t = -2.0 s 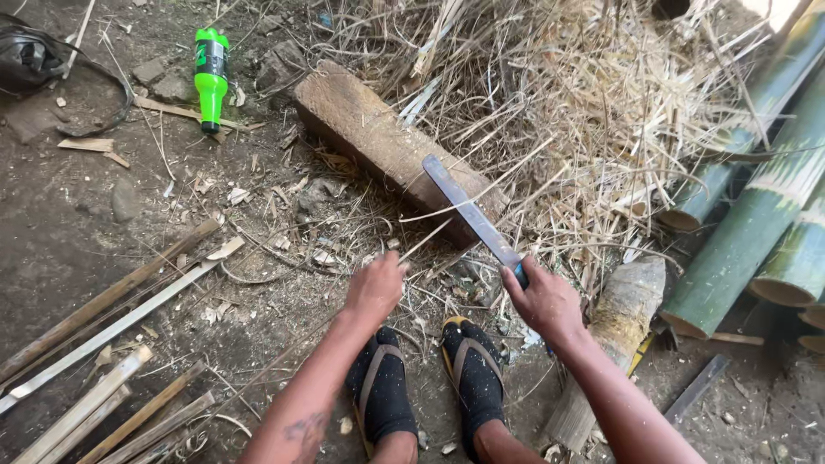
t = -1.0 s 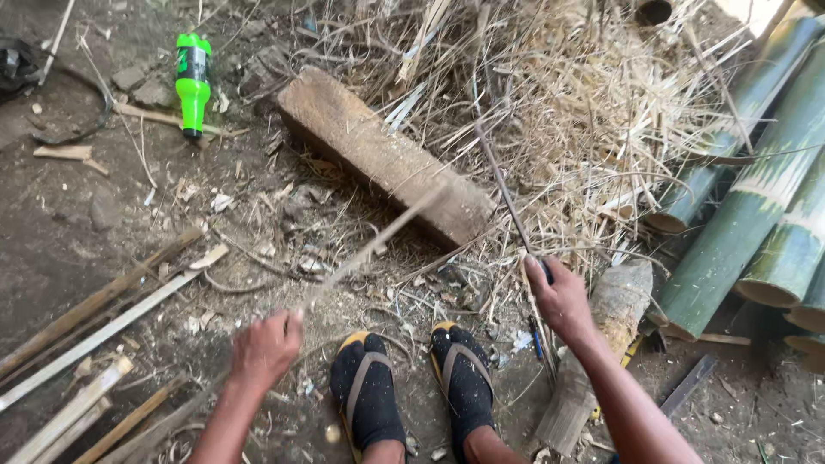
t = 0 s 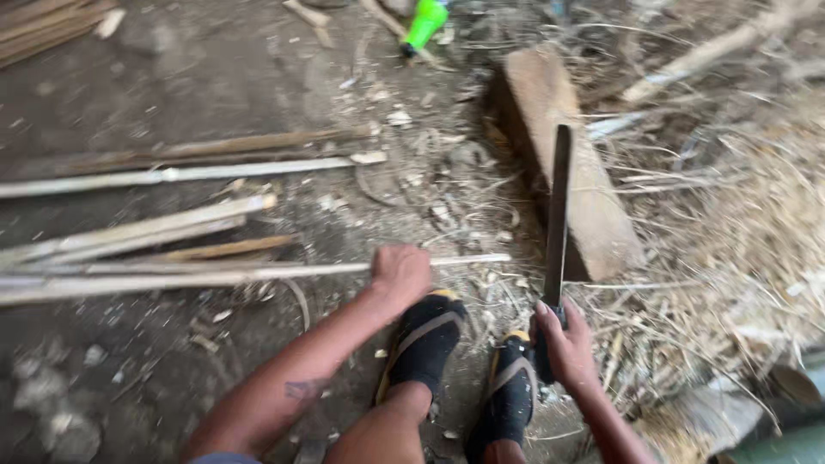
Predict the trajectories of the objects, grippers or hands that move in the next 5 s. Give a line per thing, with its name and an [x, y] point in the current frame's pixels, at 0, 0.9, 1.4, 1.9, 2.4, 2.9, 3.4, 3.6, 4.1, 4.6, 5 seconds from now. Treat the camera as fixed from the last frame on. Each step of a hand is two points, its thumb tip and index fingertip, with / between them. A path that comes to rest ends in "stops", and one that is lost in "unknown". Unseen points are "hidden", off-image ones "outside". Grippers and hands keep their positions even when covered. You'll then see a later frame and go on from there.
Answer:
machete with dark handle: [556, 251] [311, 234] [331, 244] [401, 243] [502, 284] [564, 307] [594, 357] [597, 350] [578, 373] [600, 396] [630, 377]
thin shaved bamboo strip: [251, 275] [24, 320] [21, 295] [21, 295] hidden hidden hidden hidden hidden hidden hidden
long bamboo strip with brownish side: [187, 151] [187, 151] [187, 151] [187, 151] [298, 176] [524, 181] [519, 199] [498, 172] [498, 86] [521, 230] [551, 187]
long pale bamboo strip: [181, 175] [181, 175] [181, 175] [181, 175] [292, 184] [511, 193] [504, 209] [475, 177] [452, 157] stops
left hand: [415, 266]/[409, 274] [329, 300]/[324, 308] [259, 240]/[262, 217] [305, 177]/[307, 168] [467, 160]/[463, 139] [463, 185]/[460, 178] [515, 214]/[529, 176] [508, 180]/[503, 152] [485, 90]/[431, 97] [509, 205]/[479, 212] [516, 170]/[483, 199]
right hand: [541, 305]/[541, 319] [333, 289]/[361, 293] [340, 294]/[362, 302] [397, 298]/[410, 309] [471, 297]/[464, 306] [548, 302]/[539, 308] [579, 359]/[568, 365] [582, 359]/[570, 370] [556, 381]/[552, 397] [573, 403]/[565, 413] [611, 375]/[596, 383]

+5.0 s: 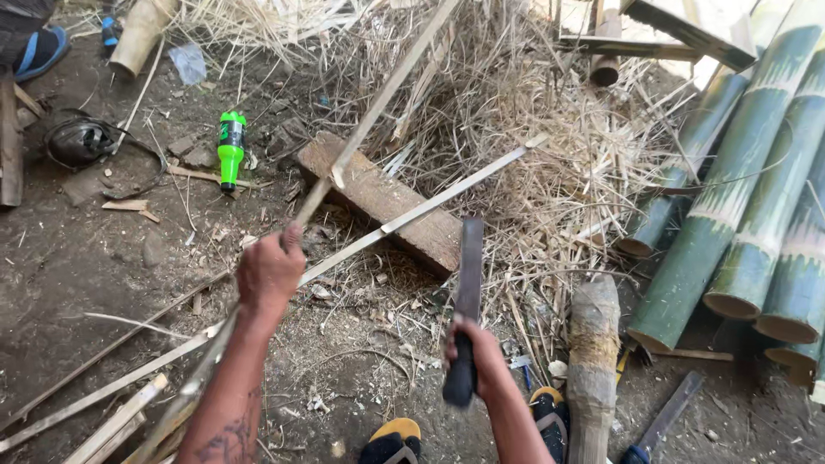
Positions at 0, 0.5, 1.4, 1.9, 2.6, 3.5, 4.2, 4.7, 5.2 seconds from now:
machete with dark handle: [467, 307] [438, 292] [454, 310] [439, 300] [400, 332] [397, 318] [460, 257] [404, 290] [451, 247]
long bamboo strip with brownish side: [299, 226] [361, 234] [411, 255] [407, 248] [427, 242] [404, 259] [401, 251] [409, 245] [391, 249]
left hand: [292, 225]/[290, 257] [367, 237]/[366, 245] [372, 295]/[385, 276] [341, 304]/[337, 301] [329, 326]/[321, 336] [297, 345]/[292, 358] [252, 380]/[246, 381] [289, 344]/[283, 350] [319, 321]/[309, 309]
right hand: [454, 314]/[453, 327] [425, 306]/[427, 317] [434, 338]/[442, 348] [436, 342]/[456, 345] [426, 335]/[451, 341] [425, 333]/[443, 338] [468, 283]/[491, 291] [420, 324]/[437, 338] [460, 277]/[477, 298]

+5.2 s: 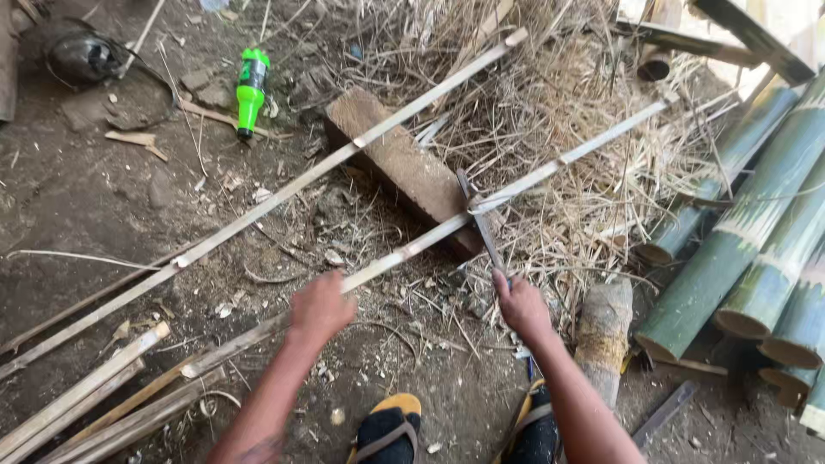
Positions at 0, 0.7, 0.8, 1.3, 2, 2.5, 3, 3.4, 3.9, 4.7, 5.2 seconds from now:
machete with dark handle: [487, 241] [416, 308] [479, 252] [408, 306] [467, 261] [456, 261] [461, 262] [400, 320] [484, 246] [431, 279] [458, 256]
long bamboo strip with brownish side: [432, 236] [374, 282] [356, 290] [366, 289] [348, 299] [354, 296] [353, 306] [349, 310] [319, 313] [324, 323] [321, 322]
left hand: [342, 299]/[333, 286] [305, 332]/[298, 336] [275, 345]/[269, 347] [342, 311]/[337, 317] [284, 342]/[279, 346] [288, 339]/[285, 343] [309, 341]/[301, 333] [330, 332]/[321, 342] [263, 356]/[261, 334] [327, 321]/[323, 323] [338, 321]/[329, 312]
right hand: [495, 273]/[507, 296] [450, 331]/[467, 323] [484, 289]/[499, 301] [442, 324]/[463, 331] [479, 297]/[494, 309] [464, 296]/[481, 308] [475, 291]/[491, 305] [441, 322]/[459, 332] [489, 283]/[502, 298] [444, 316]/[463, 324] [468, 291]/[485, 306]

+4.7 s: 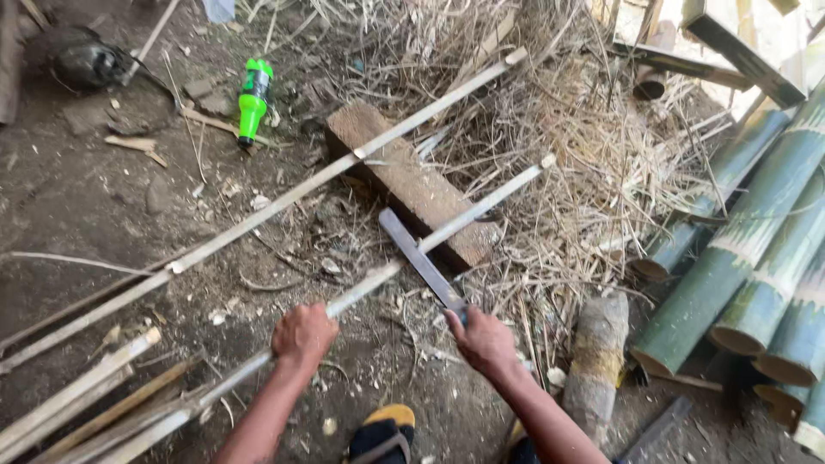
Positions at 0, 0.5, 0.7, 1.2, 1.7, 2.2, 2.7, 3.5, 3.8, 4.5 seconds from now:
machete with dark handle: [432, 275] [460, 251] [421, 280] [427, 299] [469, 259] [481, 263] [466, 266] [481, 267] [470, 263] [498, 307]
long bamboo strip with brownish side: [322, 316] [319, 315] [338, 309] [301, 330] [315, 329] [240, 227] [261, 141] [276, 105] [259, 163] [308, 302]
left hand: [326, 314]/[321, 316] [337, 314]/[328, 305] [359, 297]/[352, 300] [292, 337]/[288, 342] [390, 292]/[405, 302] [329, 189]/[359, 218] [358, 138]/[377, 177] [381, 114]/[398, 152] [361, 149]/[381, 185] [363, 260]/[370, 260]
right hand: [444, 312]/[463, 321] [468, 287]/[485, 303] [448, 311]/[466, 319] [460, 311]/[477, 314] [479, 295]/[496, 311] [488, 305]/[489, 330] [476, 305]/[476, 315] [491, 300]/[497, 302] [500, 303]/[501, 311] [490, 326]/[479, 345]

